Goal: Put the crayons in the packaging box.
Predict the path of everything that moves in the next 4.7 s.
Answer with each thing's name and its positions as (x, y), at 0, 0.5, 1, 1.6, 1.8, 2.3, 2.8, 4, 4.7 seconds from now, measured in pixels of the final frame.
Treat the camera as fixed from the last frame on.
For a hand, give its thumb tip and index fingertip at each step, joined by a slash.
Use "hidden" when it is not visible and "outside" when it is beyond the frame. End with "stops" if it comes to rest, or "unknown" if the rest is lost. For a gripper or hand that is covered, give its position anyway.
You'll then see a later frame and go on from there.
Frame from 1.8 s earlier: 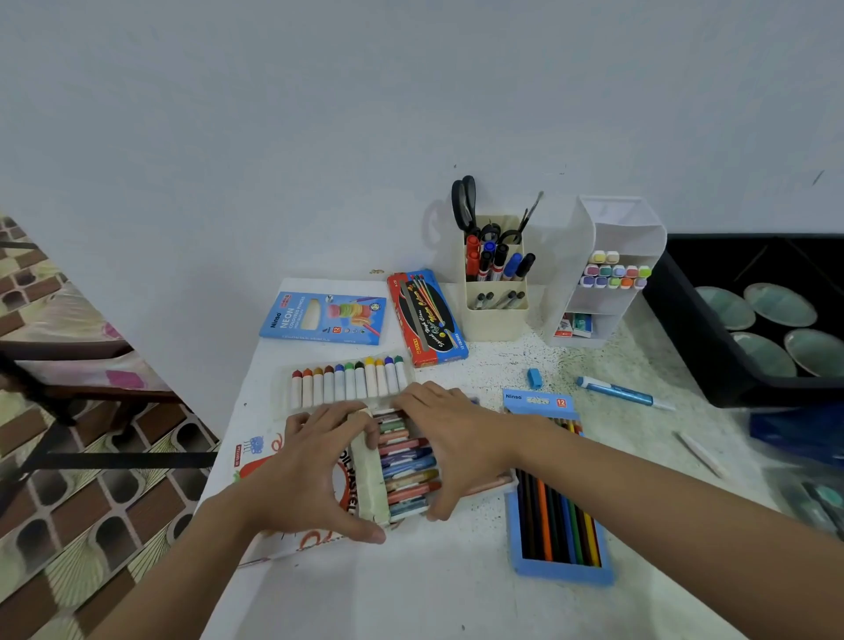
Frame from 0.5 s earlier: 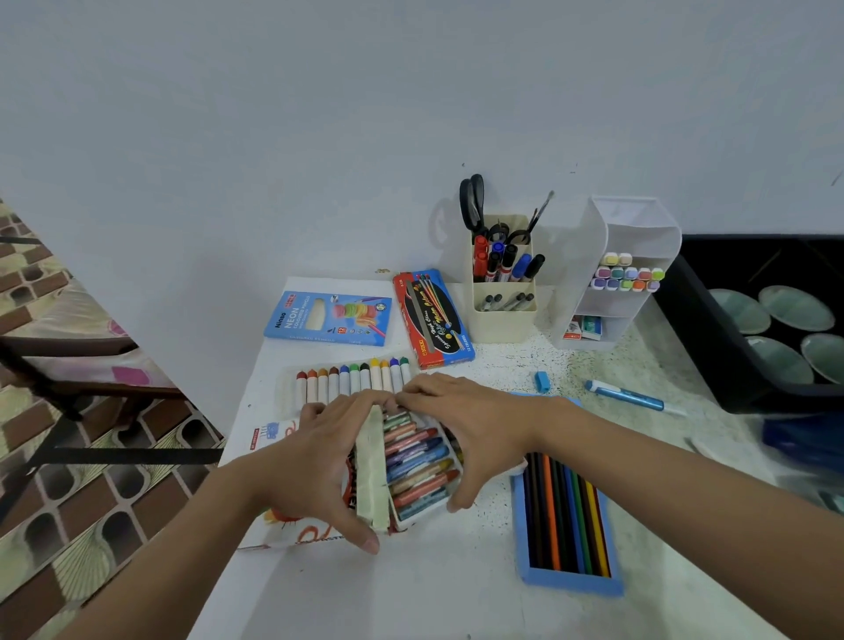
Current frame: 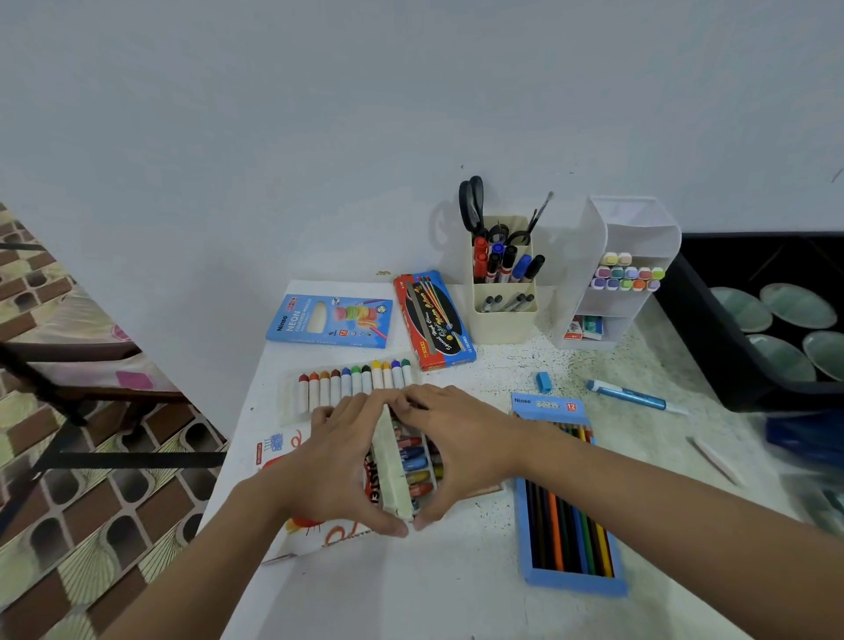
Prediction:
oil pastels box: (323, 488) (337, 503) (337, 506) (356, 513) (359, 521) (368, 507) (396, 475) (391, 458) (399, 514)
left hand: (414, 528)/(408, 402) (428, 542)/(417, 426) (392, 549)/(386, 435) (420, 542)/(398, 439) (432, 543)/(405, 428) (432, 535)/(408, 417) (434, 442)/(393, 364) (353, 407)/(369, 393) (375, 421)/(367, 423)
right hand: (410, 519)/(384, 407) (429, 532)/(398, 418) (459, 454)/(451, 450) (443, 487)/(433, 459) (436, 481)/(425, 458) (423, 444)/(420, 441) (436, 399)/(435, 413) (425, 394)/(418, 390) (435, 426)/(452, 435)

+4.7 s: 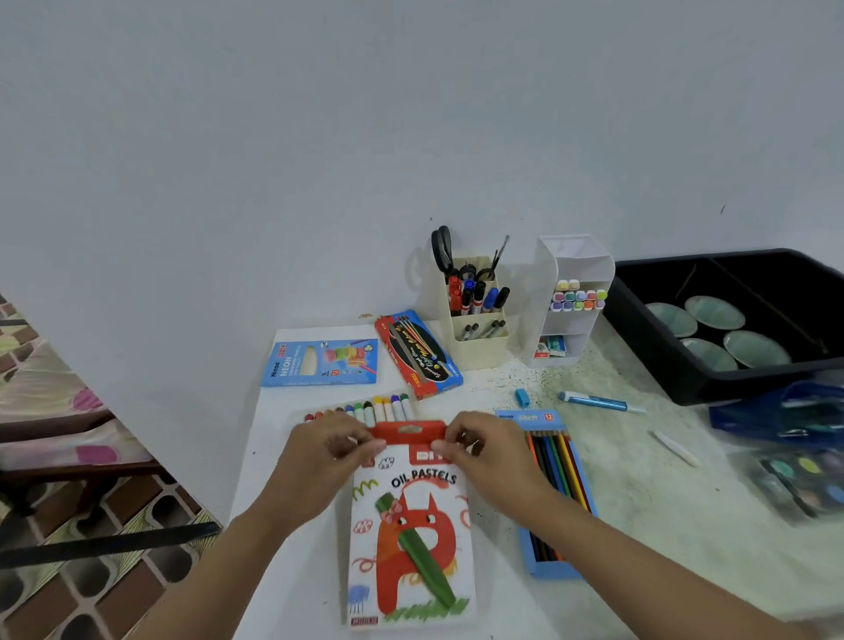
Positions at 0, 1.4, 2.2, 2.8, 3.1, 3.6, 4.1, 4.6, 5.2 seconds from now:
oil pastels box: (411, 525) (430, 552) stops
blue neon pencil box: (320, 363) (338, 347) (522, 483) (516, 487) (532, 486) (500, 441) (465, 483) (468, 477) (477, 475)
blue tray of coloured pencils: (551, 488) (555, 487) (595, 507) (613, 502) (627, 484) (651, 481) (651, 447) (640, 427) (645, 437)
left hand: (382, 441)/(373, 446) (390, 369)/(365, 322) (501, 552)/(579, 486) (569, 438)/(498, 407) (592, 476)/(519, 410) (532, 476)/(537, 383) (487, 528)/(518, 421) (493, 523)/(508, 416) (496, 520)/(525, 416)
right hand: (433, 442)/(450, 449) (502, 429)/(509, 427) (587, 459)/(590, 446) (635, 528)/(560, 454) (644, 527)/(579, 452) (646, 527)/(589, 445) (619, 492)/(588, 421) (600, 472)/(579, 400) (609, 488)/(578, 411)

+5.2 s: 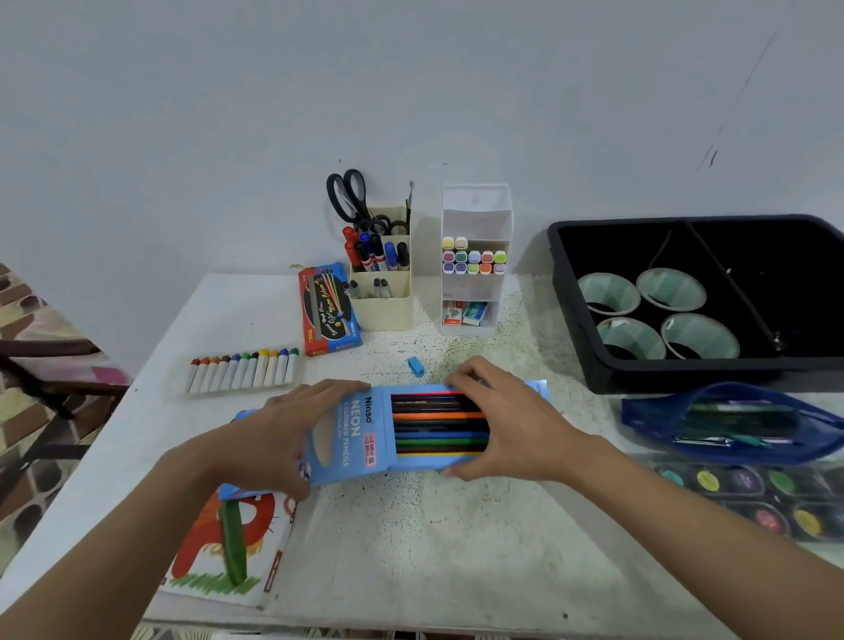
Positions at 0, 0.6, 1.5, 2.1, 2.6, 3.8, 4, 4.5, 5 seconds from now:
blue neon pencil box: (314, 439) (356, 462) (383, 471) (389, 460) (407, 443) (435, 466) (436, 485) (411, 485) (408, 479)
blue tray of coloured pencils: (462, 425) (482, 450) (476, 456) (475, 444) (490, 428) hidden hidden hidden hidden
white paint tube: (571, 437) (571, 437) (571, 437) hidden hidden hidden hidden hidden (535, 429)
left hand: (312, 487)/(370, 385) (368, 508)/(424, 427) (408, 509)/(443, 419) (419, 501)/(445, 410) (423, 492)/(450, 401) (470, 485)/(452, 381) (475, 500)/(462, 391) (460, 460)/(423, 388) (439, 428)/(397, 400)
right hand: (441, 473)/(441, 387) (460, 499)/(458, 420) (465, 498)/(468, 408) (480, 428)/(485, 393) (486, 412)/(497, 373) (482, 397)/(476, 409) (477, 403)/(477, 423) (530, 419)/(534, 406) (543, 444)/(521, 419)

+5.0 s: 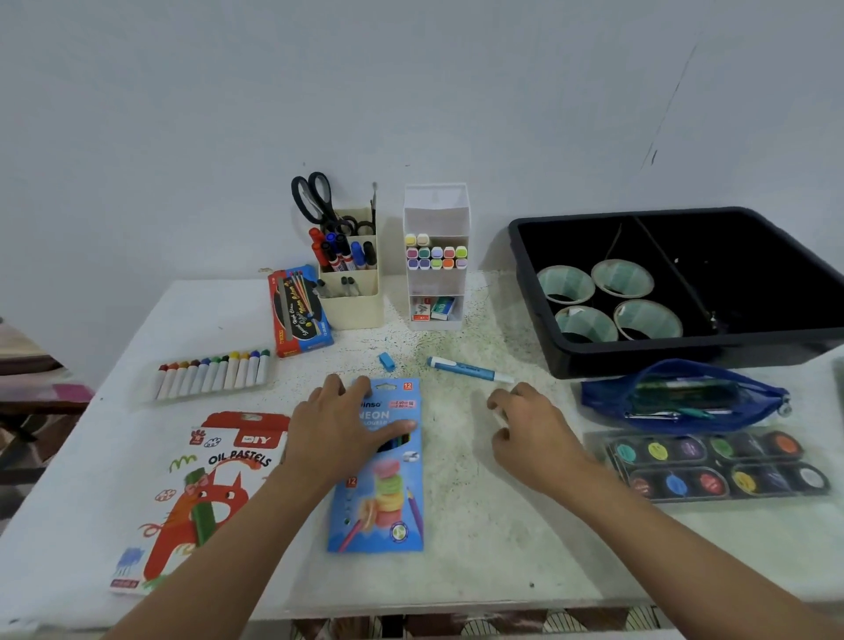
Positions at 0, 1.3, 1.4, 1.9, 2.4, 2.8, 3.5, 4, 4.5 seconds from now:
blue neon pencil box: (378, 466) (319, 446) stops
red and blue watercolour box: (301, 310) (301, 310) (301, 310) (301, 310) (291, 332) (275, 331) (202, 345) (210, 345) (189, 329)
clear tray of paint tubes: (208, 376) (212, 383) (211, 383) (194, 379) (178, 378) (192, 382) (255, 369) (244, 343) (244, 333)
white paint tube: (501, 414) (161, 368) (162, 374) (167, 391) stops
left hand: (410, 418)/(369, 394) (163, 376)/(190, 365) (158, 378)/(186, 367) (163, 376)/(169, 363) (215, 321)/(230, 302) (226, 341)/(250, 304) (158, 362)/(195, 334) (207, 363)/(229, 320) (183, 346)/(213, 300)
right hand: (509, 428)/(488, 406) (164, 369)/(168, 359) (161, 371)/(168, 365) (157, 380)/(180, 372) (177, 398)/(208, 358) (196, 406)/(216, 359) (247, 393)/(282, 343) (241, 368)/(280, 317) (240, 359)/(274, 310)

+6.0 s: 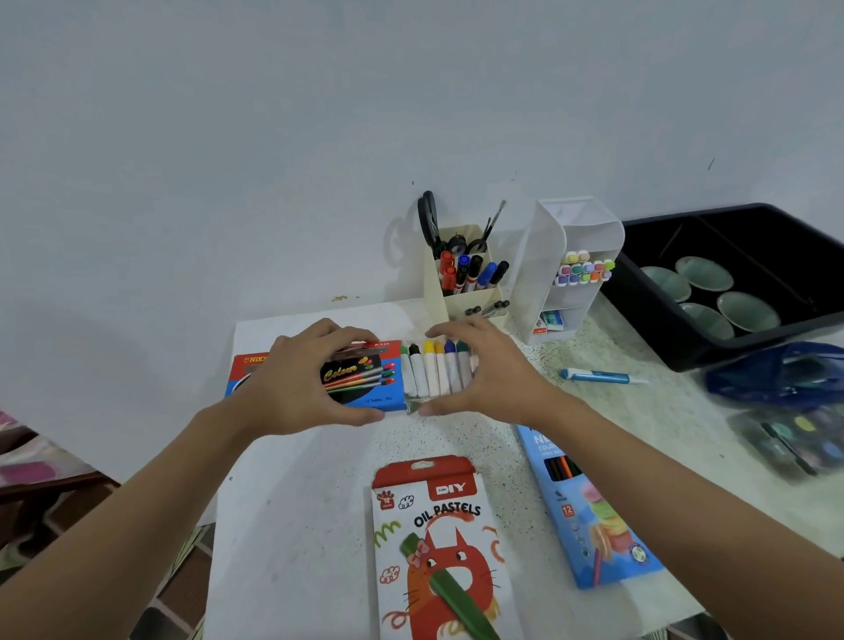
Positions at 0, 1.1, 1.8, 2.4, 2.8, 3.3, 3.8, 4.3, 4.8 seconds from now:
red and blue watercolour box: (318, 380) (312, 387) (325, 376) (354, 373) (395, 388) (443, 362) (438, 358) stops
left hand: (382, 412)/(379, 342) (378, 420)/(374, 344) (393, 411)/(386, 336) (423, 399)/(413, 325) (466, 404)/(439, 329) (439, 301)/(437, 297) (421, 306)/(421, 299) (422, 313)/(433, 299) (406, 325)/(418, 302)
right hand: (421, 410)/(426, 332) (412, 370)/(453, 339) (413, 367)/(448, 331) (444, 328)/(431, 329) (458, 359)/(451, 349) (452, 309)/(452, 290) (445, 309)/(448, 287) (451, 298)/(449, 287) (446, 297)/(444, 309)

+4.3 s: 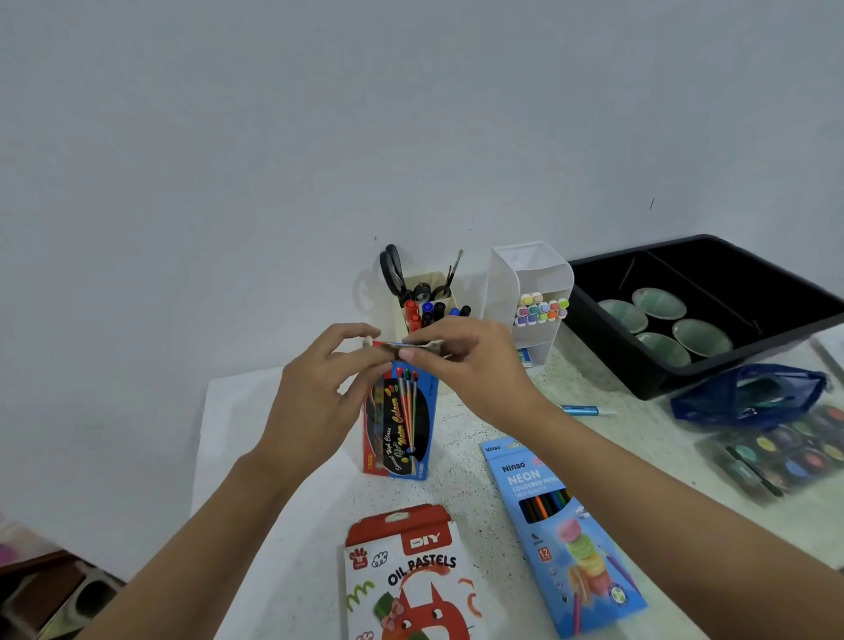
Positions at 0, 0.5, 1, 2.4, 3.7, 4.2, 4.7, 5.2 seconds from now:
red and blue watercolour box: (401, 412) (397, 409) (397, 408) (390, 405) (421, 448) (449, 448) (667, 407) (667, 407)
blue and white marker pen: (584, 410) (584, 410) (584, 410) (584, 410) (584, 410) (576, 406) (583, 374) (598, 329)
left hand: (381, 365)/(392, 350) (367, 377)/(376, 354) (387, 371)/(387, 367) (368, 363)/(361, 363) (428, 439)/(441, 405) (447, 431)/(461, 416) (536, 317)/(536, 303) (547, 292)/(547, 288)
right hand: (409, 348)/(407, 337) (404, 347)/(404, 358) (396, 360)/(392, 349) (403, 358)/(389, 358) (469, 448)/(488, 446) (549, 404)/(547, 404) (567, 381)/(552, 369) (598, 274)/(591, 279)

